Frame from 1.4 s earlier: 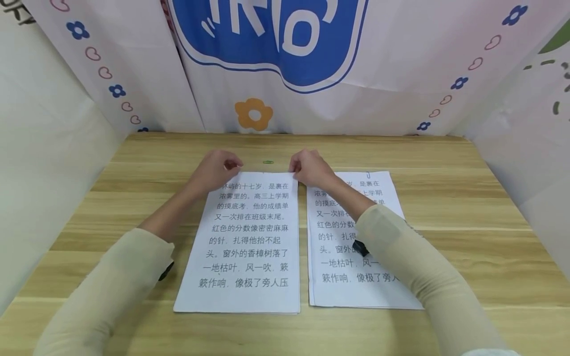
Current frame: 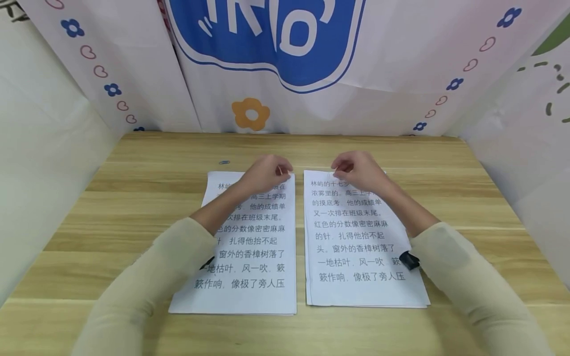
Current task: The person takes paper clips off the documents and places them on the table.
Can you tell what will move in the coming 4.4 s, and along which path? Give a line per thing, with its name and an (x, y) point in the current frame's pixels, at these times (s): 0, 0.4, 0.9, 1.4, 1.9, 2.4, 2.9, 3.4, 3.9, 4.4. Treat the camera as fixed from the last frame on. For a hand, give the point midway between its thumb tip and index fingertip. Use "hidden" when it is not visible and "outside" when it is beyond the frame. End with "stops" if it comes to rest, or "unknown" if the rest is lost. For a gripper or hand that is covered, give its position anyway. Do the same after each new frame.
left hand: (283, 175) (291, 172) (296, 171) (299, 171) (298, 170) (304, 169) (303, 167) (301, 163) (306, 163) (305, 163)
right hand: (326, 172) (342, 170) (358, 168) (366, 166) (360, 174) (360, 174) (364, 171) (367, 167) (367, 164) (342, 155)

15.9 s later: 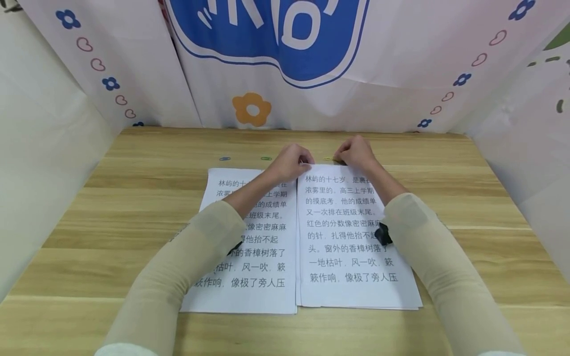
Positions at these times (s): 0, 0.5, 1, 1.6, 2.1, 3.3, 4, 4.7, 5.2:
right hand: (328, 156) (334, 155) (343, 158) (354, 161) (353, 162) (354, 162) (353, 161) (354, 163) (356, 164)

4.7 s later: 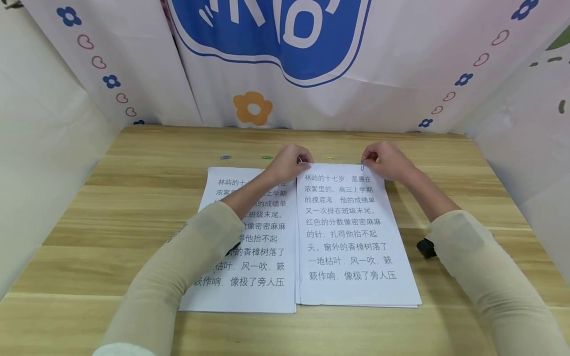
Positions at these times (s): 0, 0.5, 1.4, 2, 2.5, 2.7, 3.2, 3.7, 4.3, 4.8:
dark blue paper clip: (362, 167) (363, 168) (363, 167) (365, 165) (364, 167) (365, 166) (367, 159) (367, 156) (364, 156) (361, 160)
right hand: (355, 162) (357, 163) (357, 163) (359, 161) (359, 163) (360, 162) (363, 156) (365, 153) (360, 153) (359, 156)

